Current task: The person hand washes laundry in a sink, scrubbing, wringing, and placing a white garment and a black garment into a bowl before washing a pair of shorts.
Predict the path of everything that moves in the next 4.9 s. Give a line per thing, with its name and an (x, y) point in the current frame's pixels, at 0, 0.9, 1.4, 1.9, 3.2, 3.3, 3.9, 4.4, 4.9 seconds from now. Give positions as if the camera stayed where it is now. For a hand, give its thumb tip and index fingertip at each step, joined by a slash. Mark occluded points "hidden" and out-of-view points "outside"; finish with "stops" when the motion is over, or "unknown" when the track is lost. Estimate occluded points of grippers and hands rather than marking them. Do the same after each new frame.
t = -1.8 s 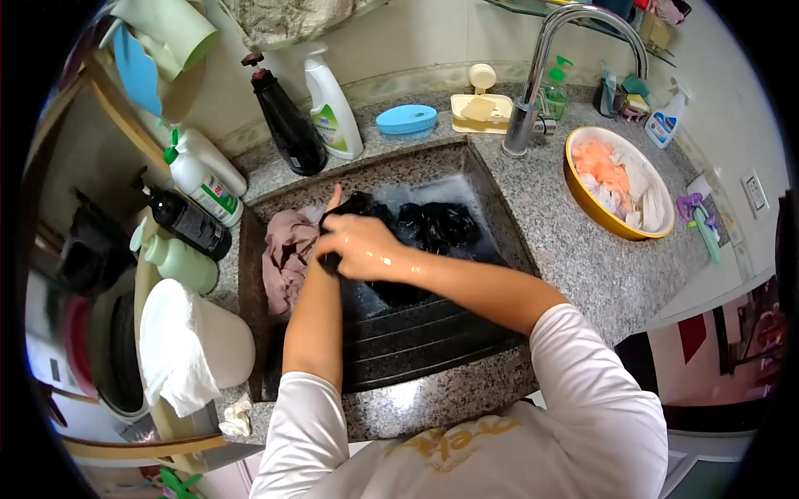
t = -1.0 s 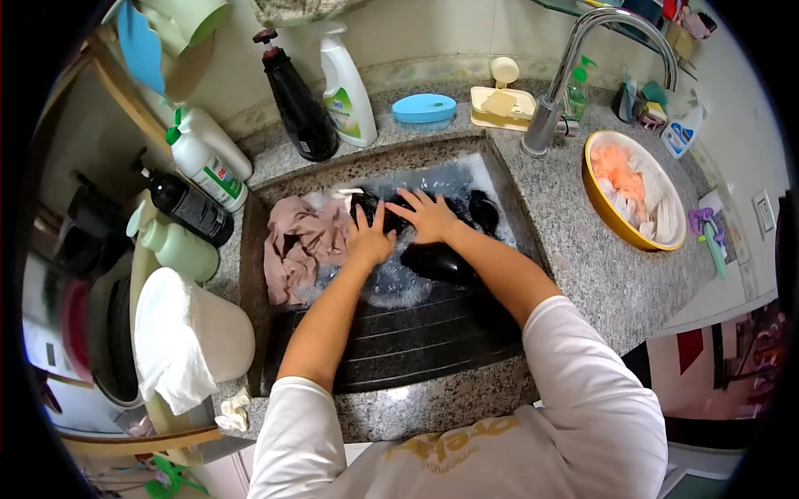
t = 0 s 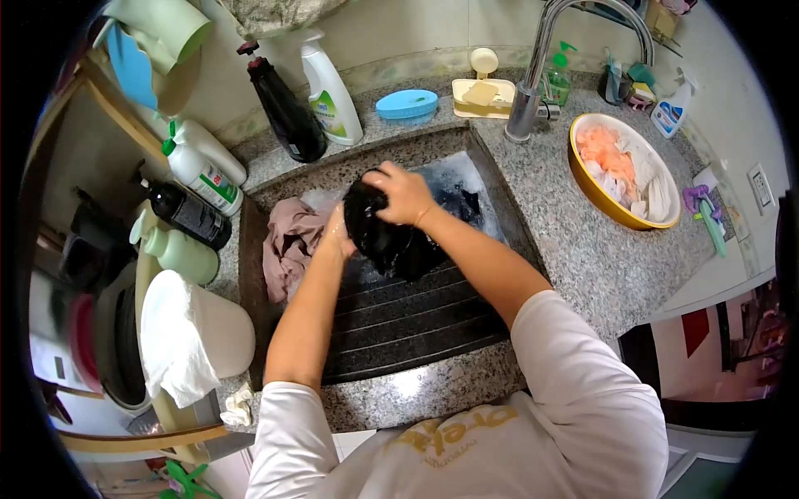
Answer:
black garment: (393, 237) (405, 235) (385, 245) (406, 234) (408, 226) (409, 226) (410, 240) (391, 226) (412, 236)
left hand: (358, 192)/(371, 191) (369, 203)/(368, 206) (354, 181)/(371, 180) (380, 238)/(370, 208) (363, 210)/(352, 196) (382, 231)/(368, 199) (359, 187)/(379, 194) (367, 191)/(382, 196) (388, 240)/(380, 208)
right hand: (379, 210)/(368, 183) (395, 209)/(391, 192) (361, 222)/(349, 193) (393, 226)/(385, 195) (408, 199)/(397, 173) (406, 223)/(391, 188) (383, 214)/(370, 196) (387, 193)/(387, 175) (397, 237)/(394, 199)

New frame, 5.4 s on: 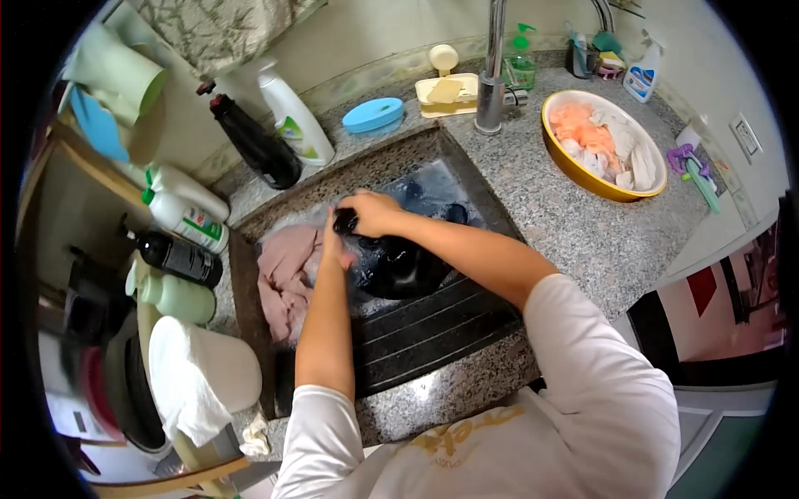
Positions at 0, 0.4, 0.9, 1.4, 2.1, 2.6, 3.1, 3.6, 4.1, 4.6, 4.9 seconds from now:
black garment: (390, 256) (375, 251) (395, 239) (395, 253) (392, 237) (404, 233) (360, 271) (382, 233) (395, 245) (364, 259) (362, 250)
left hand: (333, 210)/(350, 210) (344, 208)/(358, 199) (376, 254)/(366, 224) (336, 212)/(355, 216) (347, 223)/(335, 214) (381, 234)/(358, 220) (322, 227)/(338, 213) (358, 232)/(343, 210) (359, 225)/(362, 226) (331, 210)/(349, 210) (309, 211)/(323, 212)
right hand: (349, 227)/(341, 209) (338, 221)/(340, 196) (386, 244)/(366, 210) (365, 230)/(350, 213) (400, 218)/(371, 194) (381, 229)/(381, 207) (312, 267)/(307, 251) (379, 226)/(368, 201) (383, 221)/(379, 191) (341, 242)/(333, 217) (371, 221)/(365, 194)

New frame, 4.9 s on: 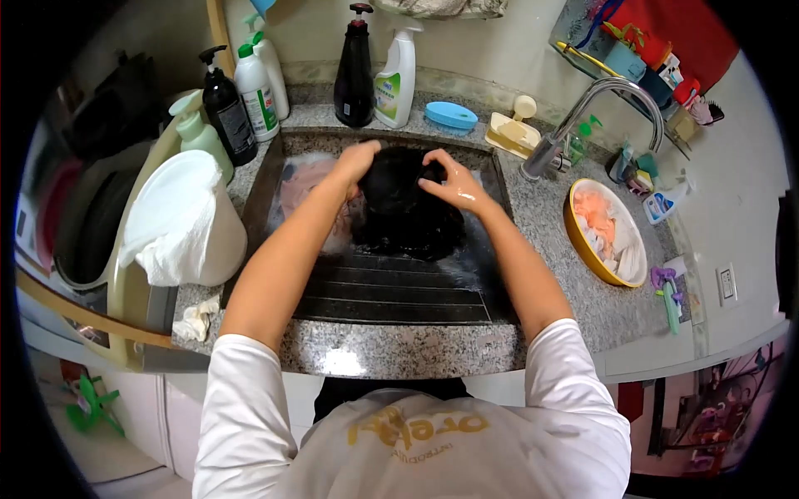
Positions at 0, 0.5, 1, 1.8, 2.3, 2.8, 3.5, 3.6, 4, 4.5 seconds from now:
black garment: (402, 202) (390, 160) (386, 182) (427, 170) (407, 202) (395, 224) (403, 209) (405, 218) (410, 211) (413, 202)
left hand: (384, 147)/(391, 155) (405, 60)/(407, 63) (334, 149)/(331, 136) (422, 131)/(436, 112) (360, 178)/(353, 157) (401, 216)/(398, 202) (389, 168)/(391, 185) (382, 160)/(395, 172) (403, 174)/(410, 181) (425, 219)/(421, 202)
right hand: (422, 184)/(426, 164) (369, 216)/(369, 172) (420, 175)/(416, 164) (426, 218)/(422, 179) (441, 181)/(447, 158) (414, 220)/(419, 193) (424, 188)/(418, 172) (404, 181)/(394, 175) (418, 184)/(418, 166) (421, 225)/(424, 194)

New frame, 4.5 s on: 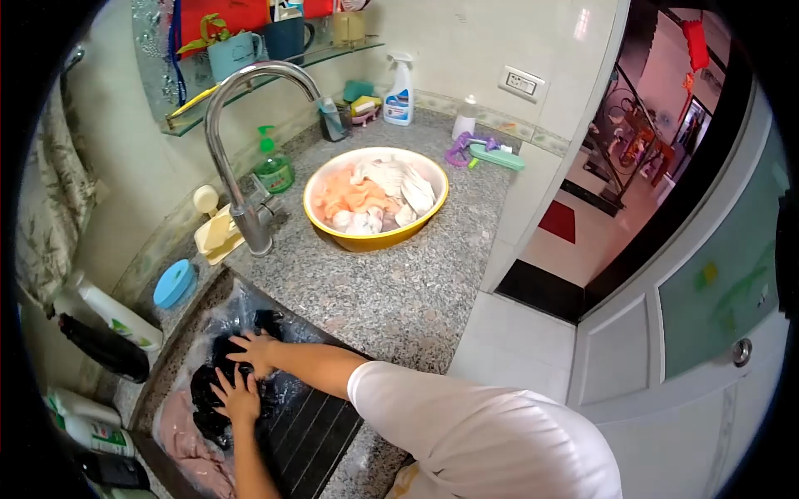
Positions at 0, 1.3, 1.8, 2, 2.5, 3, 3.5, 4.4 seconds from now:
black garment: (231, 374) (238, 369) (233, 369) (226, 360) (226, 371) (247, 381) (256, 369) (226, 385)
left hand: (250, 377)/(235, 366) (208, 369)/(195, 365) (255, 377)/(231, 367) (241, 368)/(239, 372) (184, 375)/(202, 362) (245, 374)/(217, 358) (244, 370)/(233, 362) (184, 384)/(193, 381)
right hand: (255, 381)/(230, 356) (235, 348)/(221, 329) (255, 365)/(247, 348) (241, 350)/(243, 334) (208, 439)/(193, 425) (263, 392)/(225, 354) (236, 358)/(227, 352) (224, 352)/(204, 338)

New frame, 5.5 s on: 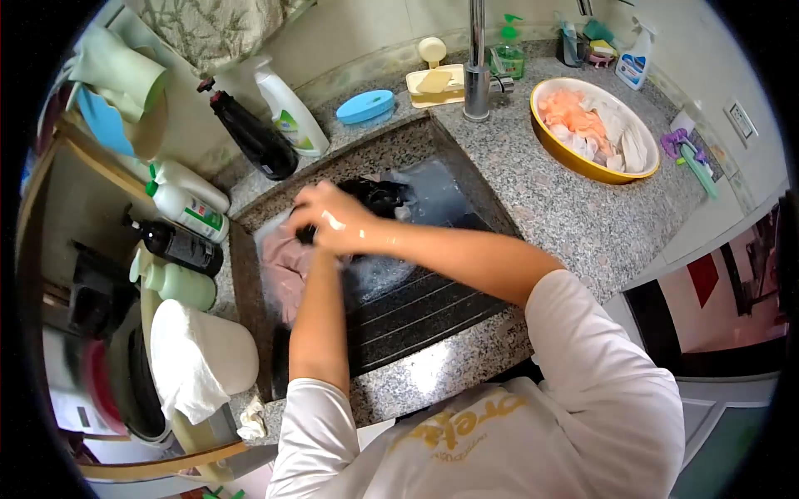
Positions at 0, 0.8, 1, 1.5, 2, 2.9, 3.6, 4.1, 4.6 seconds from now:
black garment: (360, 206) (392, 207) (398, 209) (369, 219) (386, 217) (383, 226) (359, 219) (363, 231) (402, 207)
left hand: (329, 202)/(348, 199) (382, 222)/(366, 205) (377, 222)/(364, 215) (333, 196)/(353, 193) (335, 194)/(335, 196) (345, 199)/(358, 199) (325, 193)/(318, 195) (382, 224)/(369, 210) (369, 248)/(356, 207)
right hand: (319, 230)/(296, 229) (395, 231)/(377, 197) (388, 222)/(379, 191) (334, 224)/(322, 215) (387, 185)/(387, 169) (373, 198)/(364, 187) (392, 203)/(375, 178) (405, 207)/(401, 191) (399, 200)/(384, 187)

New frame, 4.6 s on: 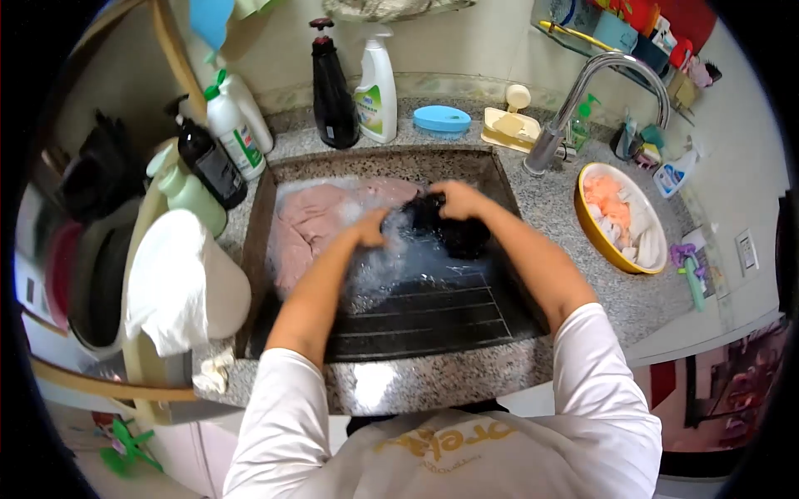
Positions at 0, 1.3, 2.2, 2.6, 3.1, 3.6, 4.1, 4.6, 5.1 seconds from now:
black garment: (437, 222) (392, 187) (409, 232) (420, 220) (410, 139) (410, 204) (413, 234) (420, 231) (431, 132)
left hand: (390, 247)/(391, 205) (348, 112)/(354, 80) (398, 244)/(392, 209) (392, 237)/(391, 223) (384, 97)/(383, 66) (380, 203)/(393, 158) (397, 255)/(395, 236) (395, 248)/(401, 213) (408, 82)/(401, 57)
right hand: (441, 215)/(430, 197) (417, 119)/(423, 94) (423, 229)/(417, 203) (419, 214)/(423, 204) (440, 59)/(419, 37) (438, 191)/(418, 164) (416, 242)/(408, 211) (434, 227)/(413, 214) (464, 32)/(430, 6)

